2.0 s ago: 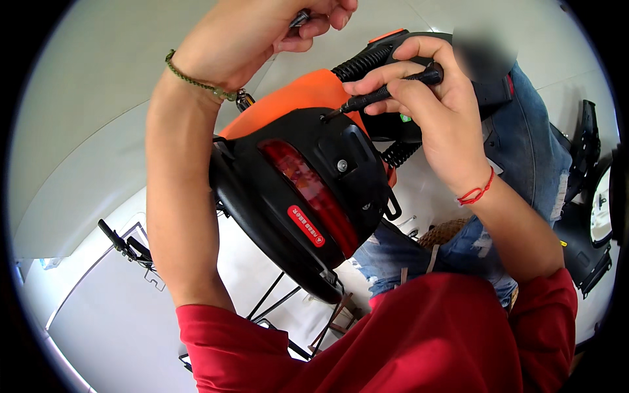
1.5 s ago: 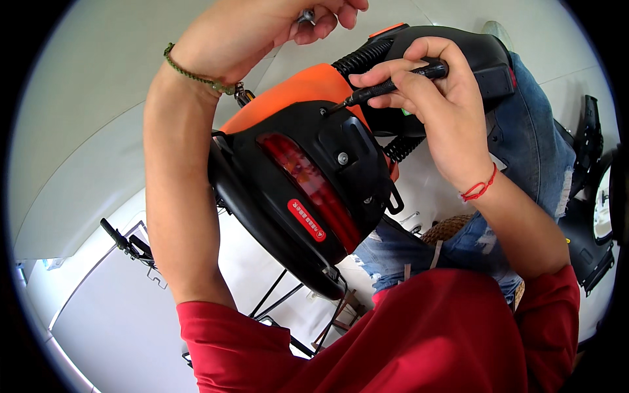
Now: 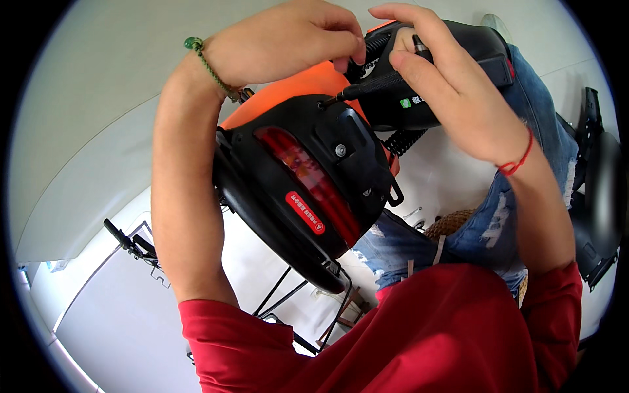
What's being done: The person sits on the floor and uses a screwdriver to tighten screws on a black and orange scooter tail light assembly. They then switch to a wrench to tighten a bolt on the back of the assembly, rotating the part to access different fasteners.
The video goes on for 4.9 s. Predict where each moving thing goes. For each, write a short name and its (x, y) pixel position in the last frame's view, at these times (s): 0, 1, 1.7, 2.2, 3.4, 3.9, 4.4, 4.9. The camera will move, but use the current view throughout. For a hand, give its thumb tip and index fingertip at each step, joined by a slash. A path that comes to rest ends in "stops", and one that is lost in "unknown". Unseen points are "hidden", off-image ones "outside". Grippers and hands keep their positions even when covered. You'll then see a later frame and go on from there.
black L-shaped screwdriver: (378, 84) (362, 83) (374, 69) (378, 72) (377, 69) (375, 59) (373, 65) (376, 65)
left hand: (367, 49)/(363, 60) (373, 90)/(365, 77) (377, 95)/(364, 76) (375, 95)/(359, 78) (381, 91)/(369, 79) (363, 83)/(350, 74) (366, 83)/(357, 69) (372, 88)/(365, 72)
right hand: (392, 53)/(373, 23) (418, 54)/(406, 65) (398, 56)/(394, 46) (387, 62)/(393, 53) (378, 53)/(382, 34) (390, 54)/(387, 20) (388, 56)/(391, 30) (376, 66)/(376, 46)

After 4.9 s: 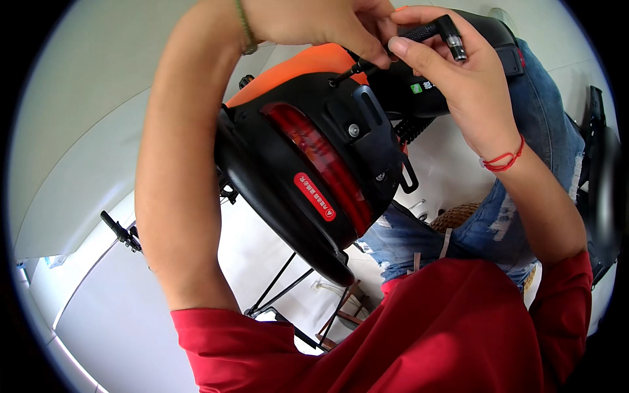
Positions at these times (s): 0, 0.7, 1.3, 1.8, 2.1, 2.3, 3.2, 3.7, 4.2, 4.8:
left hand: (392, 67)/(382, 53) (392, 69)/(389, 64) (397, 66)/(383, 53) (391, 57)/(375, 47) (394, 66)/(373, 48) (397, 60)/(377, 51) (390, 65)/(395, 48) (388, 75)/(389, 55) (388, 71)/(395, 62) (387, 80)/(393, 62)
right hand: (396, 47)/(395, 27) (400, 40)/(415, 30) (407, 36)/(404, 16) (399, 39)/(400, 10) (406, 39)/(405, 11) (400, 36)/(399, 7) (404, 34)/(404, 4) (407, 33)/(404, 5) (405, 31)/(405, 7) (408, 24)/(404, 9)

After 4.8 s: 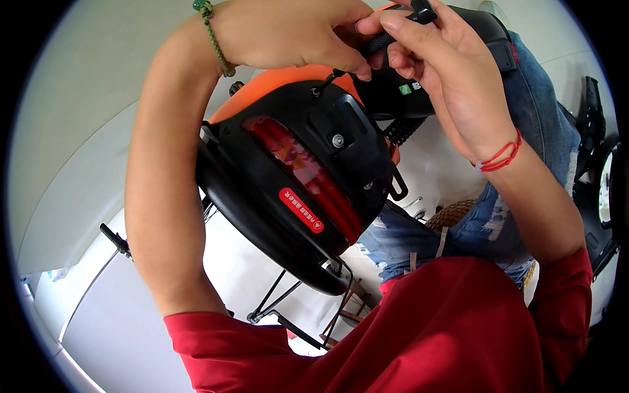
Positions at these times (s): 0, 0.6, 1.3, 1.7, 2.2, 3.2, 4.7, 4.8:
black L-shaped screwdriver: (374, 46) (376, 45) (380, 68) (374, 87) (386, 71) (510, 86) (429, 306) (428, 306)
black tail light panel with red lens: (310, 162) (310, 162) (310, 162) (311, 166) (323, 160) (359, 260) (384, 340) (384, 339)
small silver screw: (316, 91) (316, 91) (316, 90) (316, 90) (315, 78) hidden (388, 305) (389, 306)
left hand: (367, 85)/(374, 65) (370, 69)/(365, 45) (313, 65)/(299, 60) (318, 71)/(291, 66) (334, 62)/(299, 67) (433, 118)/(394, 107) (394, 306)/(395, 295) (394, 306)/(395, 296)
right hand: (387, 24)/(384, 8) (392, 16)/(386, 4) (362, 81)/(372, 80) (343, 97)/(361, 117) (345, 80)/(356, 100) (458, 74)/(449, 101) (407, 300)/(429, 309) (407, 300)/(429, 308)

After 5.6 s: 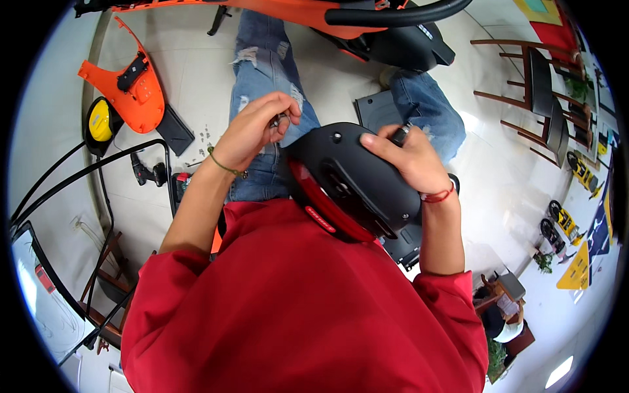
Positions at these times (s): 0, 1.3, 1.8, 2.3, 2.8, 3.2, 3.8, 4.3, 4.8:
black L-shaped screwdriver: (400, 136) (417, 190) (414, 178) (420, 170) (449, 169) (459, 138) (471, 163) (458, 191) (394, 264)
black tail light panel with red lens: (352, 180) (342, 175) (352, 194) (333, 159) (382, 137) (390, 120) (408, 127) (374, 119) (354, 179)
small silver screw: (278, 119) hidden hidden hidden (223, 104) (220, 150) hidden hidden hidden
small silver screw: (405, 216) (391, 185) (395, 173) (279, 123) (223, 104) (220, 150) hidden hidden hidden
left hand: (286, 96)/(298, 112) (338, 104)/(332, 123) (391, 176)/(381, 162) (394, 163)/(389, 151) (221, 100)/(224, 96) (217, 147)/(219, 145) (213, 157)/(217, 156) (220, 119)/(257, 123) (251, 118)/(307, 123)
right hand: (364, 137)/(373, 158) (387, 196)/(385, 193) (384, 183)/(399, 195) (393, 176)/(391, 174) (431, 153)/(433, 142) (441, 129)/(447, 125) (462, 142)/(470, 144) (416, 181)/(417, 167) (388, 241)/(389, 226)

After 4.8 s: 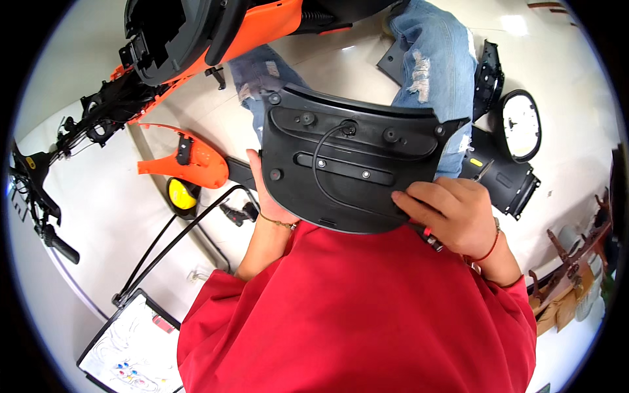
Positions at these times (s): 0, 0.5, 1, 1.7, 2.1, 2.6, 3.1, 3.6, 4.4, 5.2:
black L-shaped screwdriver: (430, 239) (498, 169) (483, 158) (460, 143) (462, 147) (448, 173) (434, 197) (420, 217) (422, 171) (407, 168)
black tail light panel with red lens: (352, 159) (336, 159) (414, 127) (369, 90) (367, 63) (402, 133) (375, 174) (364, 151) (357, 166) (336, 151)
small silver wrench: (293, 153) (293, 153) (293, 153) (293, 153) (293, 153) (307, 150) (306, 153) (242, 183) (340, 202) (309, 178)
left hand: (247, 152)/(292, 129) (265, 195)/(289, 159) (335, 184)/(366, 162) (290, 224)/(295, 218) (316, 170)/(320, 170) (315, 148)/(319, 153) (312, 150)/(316, 152) (243, 179)/(251, 171) (328, 209)/(329, 213) (322, 189)/(317, 186)
right hand: (421, 211)/(406, 195) (472, 141)/(463, 132) (527, 117)/(497, 108) (416, 84)/(417, 64) (406, 60)/(408, 41) (400, 158)/(428, 103) (368, 202)/(397, 159) (403, 181)/(407, 157) (396, 201)/(390, 160) (380, 192)/(366, 158)

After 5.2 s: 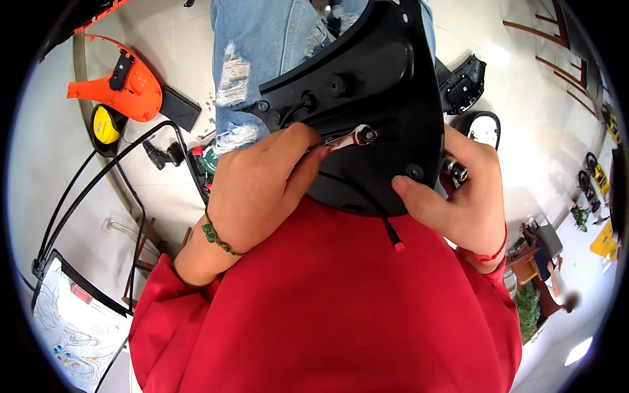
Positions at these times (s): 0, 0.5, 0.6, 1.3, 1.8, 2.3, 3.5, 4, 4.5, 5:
black L-shaped screwdriver: (453, 169) (452, 169) (451, 169) (447, 172) (452, 170) (473, 149) (513, 139) (466, 169) (468, 159) (490, 150)
black tail light panel with red lens: (364, 113) (357, 104) (357, 104) (351, 104) (357, 102) (337, 93) (306, 119) (303, 123) (322, 114) (350, 105)
small silver wrench: (339, 142) (270, 118) (270, 117) (281, 130) (290, 126) (271, 101) hidden hidden hidden hidden
left hand: (314, 153)/(309, 148) (305, 139)/(304, 127) (305, 138)/(302, 124) (305, 141)/(303, 128) (321, 135)/(312, 119) (305, 119)/(291, 107) (305, 146)/(299, 123) (303, 154)/(298, 123) (321, 153)/(319, 114) (337, 132)/(352, 120)
right hand: (407, 183)/(404, 138) (404, 179)/(399, 132) (402, 179)/(398, 132) (396, 177)/(391, 118) (400, 174)/(399, 129) (389, 178)/(412, 47) (586, 153)/(553, 139) (552, 172)/(518, 163) (558, 206)/(502, 158) (536, 197)/(515, 148)

